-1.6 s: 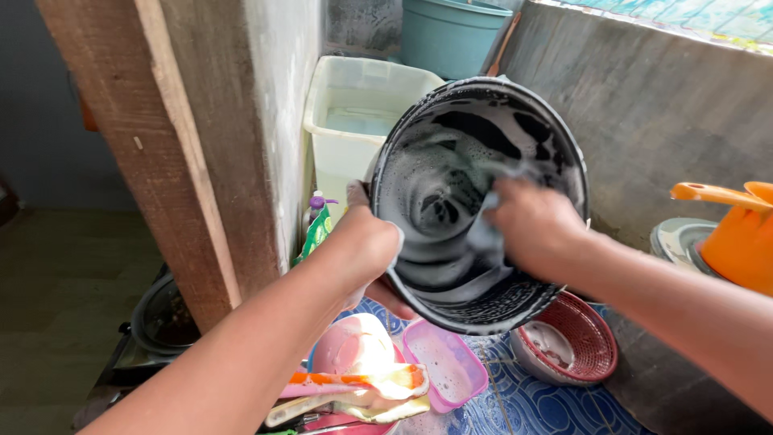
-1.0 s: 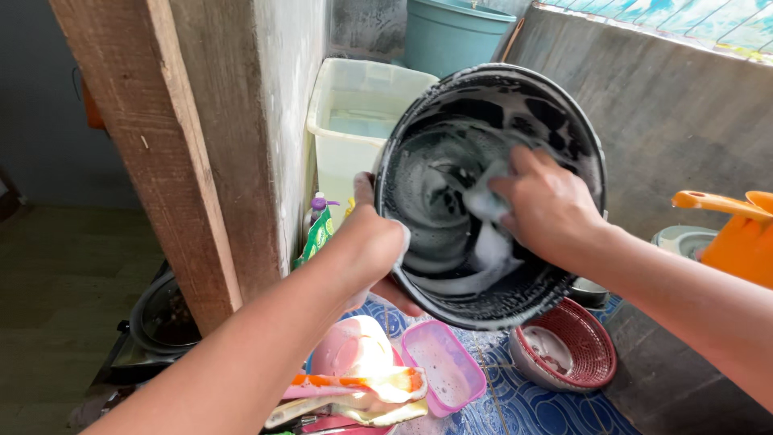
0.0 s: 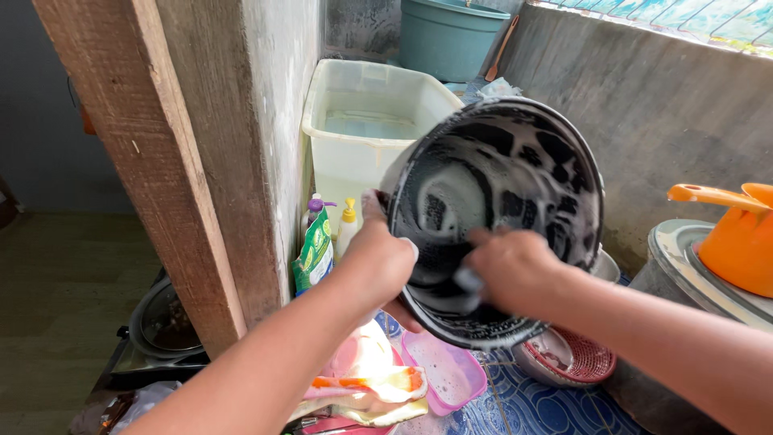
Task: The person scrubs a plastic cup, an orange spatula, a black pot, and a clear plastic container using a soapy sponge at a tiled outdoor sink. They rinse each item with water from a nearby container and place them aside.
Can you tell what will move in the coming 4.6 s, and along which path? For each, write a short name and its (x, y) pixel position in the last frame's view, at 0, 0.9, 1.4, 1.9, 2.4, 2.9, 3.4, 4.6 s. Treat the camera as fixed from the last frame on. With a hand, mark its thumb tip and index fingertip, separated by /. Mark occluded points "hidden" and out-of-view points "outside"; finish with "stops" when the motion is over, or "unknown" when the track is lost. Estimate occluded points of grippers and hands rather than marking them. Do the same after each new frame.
black pot: (493, 222) (520, 203) (458, 205) (459, 199) (542, 231) (529, 241) (514, 230) (508, 245)
yellow and green sponge: (471, 278) (489, 174) (460, 250) (423, 287) (445, 213) (460, 191) (461, 185) (444, 225)
left hand: (407, 245)/(359, 195) (422, 246)/(396, 194) (381, 225)/(341, 183) (385, 228)/(334, 183) (436, 251)/(403, 210) (428, 256)/(419, 219) (411, 247)/(398, 206) (416, 257)/(374, 216)
right hand: (489, 288)/(482, 264) (487, 198)/(486, 157) (475, 263)/(455, 249) (412, 278)/(392, 257) (459, 240)/(436, 203) (477, 222)/(460, 181) (477, 216)/(459, 177) (463, 255)/(440, 223)

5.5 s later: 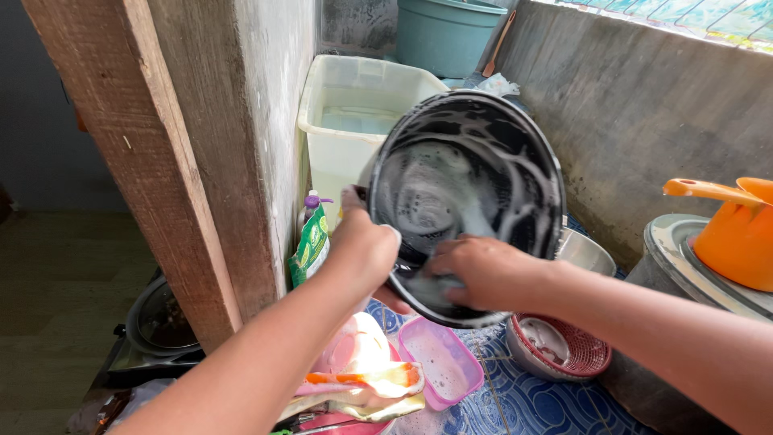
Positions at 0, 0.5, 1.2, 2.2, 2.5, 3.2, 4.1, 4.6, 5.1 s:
black pot: (465, 208) (466, 177) (420, 200) (423, 296) (389, 270) (405, 243) (405, 252) (411, 230) (400, 183)
yellow and green sponge: (435, 288) (421, 268) (424, 276) (503, 155) (412, 215) (459, 150) (424, 156) (393, 153) (392, 154)
left hand: (391, 233)/(343, 190) (379, 212)/(341, 156) (359, 229)/(362, 218) (424, 221)/(413, 233) (376, 194)/(371, 212) (382, 168)/(375, 198) (377, 166)/(371, 200) (345, 154)/(363, 154) (318, 169)/(350, 163)
right hand: (450, 300)/(426, 278) (417, 264)/(402, 241) (446, 305)/(385, 251) (511, 143)/(473, 127) (418, 229)/(404, 182) (466, 152)/(460, 137) (441, 171)/(434, 144) (421, 197)/(400, 159) (421, 202)/(396, 166)

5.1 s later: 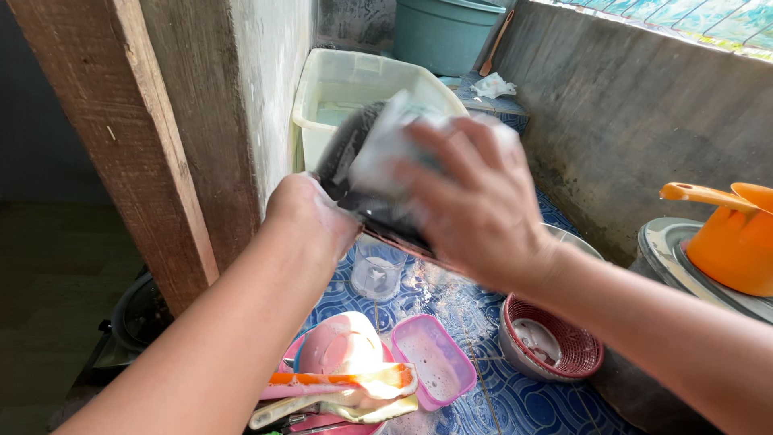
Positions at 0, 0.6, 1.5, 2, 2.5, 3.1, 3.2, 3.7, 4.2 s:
black pot: (399, 181) (400, 142) (391, 220) (403, 247) (404, 245) (413, 237) (405, 238) (411, 231) (398, 222)
yellow and green sponge: (393, 151) (499, 118) (425, 159) (430, 137) (474, 144) (497, 164) (470, 137) (511, 162) (475, 189)
left hand: (315, 164)/(347, 160) (295, 159)/(331, 140) (304, 149)/(333, 158) (323, 157)/(352, 174) (324, 150)/(360, 167) (330, 148)/(368, 165) (335, 145)/(369, 158) (320, 140)/(363, 161) (301, 148)/(344, 162)
right hand: (420, 202)/(396, 163) (496, 156)/(520, 117) (442, 197)/(434, 156) (451, 166)/(450, 133) (478, 153)/(477, 129) (496, 163)/(500, 132) (475, 158)/(475, 115) (507, 161)/(506, 146) (472, 191)/(467, 160)

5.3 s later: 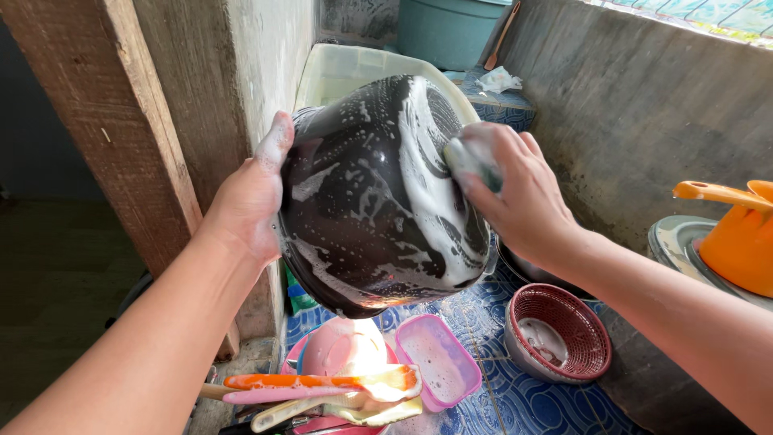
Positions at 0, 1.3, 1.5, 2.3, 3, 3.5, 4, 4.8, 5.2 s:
black pot: (384, 196) (375, 229) (377, 233) (377, 230) (391, 233) (402, 250) (392, 234) (408, 269) (417, 275)
yellow and green sponge: (471, 163) (445, 166) (458, 171) (446, 161) (471, 153) (500, 181) (381, 215) (483, 164) (487, 181)
left hand: (281, 116)/(328, 135) (300, 141)/(332, 156) (305, 140)/(338, 157) (296, 144)/(330, 161) (306, 147)/(347, 166) (328, 151)/(365, 174) (317, 170)/(346, 167) (387, 151)/(395, 188) (415, 185)/(416, 222)
right hand: (461, 178)/(463, 133) (446, 192)/(442, 157) (446, 188)/(445, 158) (440, 185)/(434, 164) (459, 157)/(454, 140) (486, 152)/(477, 153) (392, 272)/(357, 225) (481, 141)/(464, 145) (472, 153)/(460, 155)

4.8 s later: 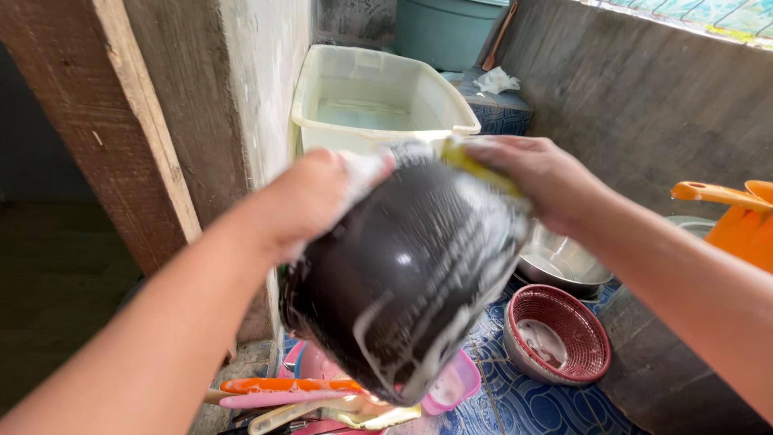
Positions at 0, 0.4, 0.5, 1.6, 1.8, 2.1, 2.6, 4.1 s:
black pot: (405, 272) (414, 277) (414, 284) (392, 258) (381, 195) (429, 198) (401, 247) (398, 259)
yellow and green sponge: (481, 167) (485, 184) (476, 181) (371, 181) (382, 191) (409, 169) (455, 131) (453, 157)
left hand: (383, 154)/(392, 190) (411, 187)/(412, 225) (414, 191)/(412, 229) (333, 169)/(353, 167) (302, 167)/(326, 155) (317, 167)/(353, 159) (360, 145)/(372, 176) (408, 175)/(402, 215)
right hand: (478, 144)/(462, 147) (469, 155)/(458, 158) (469, 161)/(457, 169) (385, 235)/(363, 181) (402, 249)/(371, 208) (530, 162)/(506, 172) (469, 144)/(464, 117) (460, 156)/(452, 138)

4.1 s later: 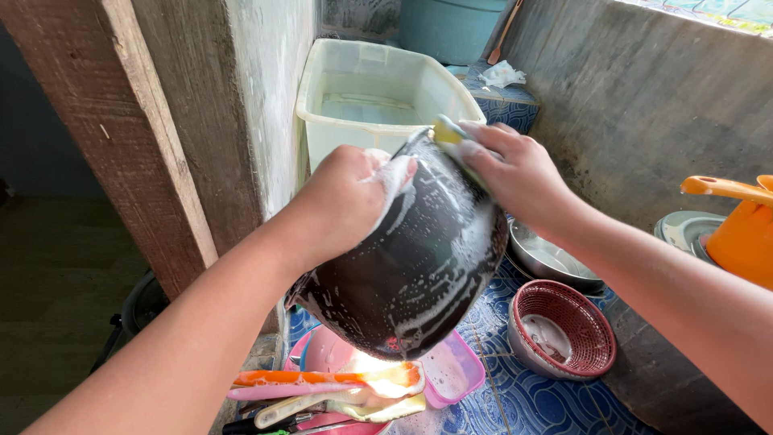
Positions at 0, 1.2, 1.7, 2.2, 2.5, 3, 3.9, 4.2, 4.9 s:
black pot: (401, 248) (418, 175) (401, 296) (370, 273) (366, 278) (367, 269) (403, 255) (436, 245) (500, 293)
yellow and green sponge: (457, 145) (529, 138) (461, 178) (503, 228) (499, 217) (498, 219) (428, 341) stops
left hand: (411, 163)/(405, 204) (311, 101)/(355, 116) (439, 208)/(412, 233) (424, 207)/(405, 203) (420, 196)/(396, 200) (377, 165)/(369, 181) (476, 230)/(441, 221) (486, 257)/(457, 243) (371, 272)/(369, 274)
right hand: (463, 144)/(455, 126) (531, 118)/(512, 111) (474, 179)/(447, 167) (481, 218)/(450, 209) (478, 200)/(451, 207) (481, 195)/(449, 199) (477, 218)/(468, 230) (495, 245)/(496, 245) (541, 253)/(528, 242)

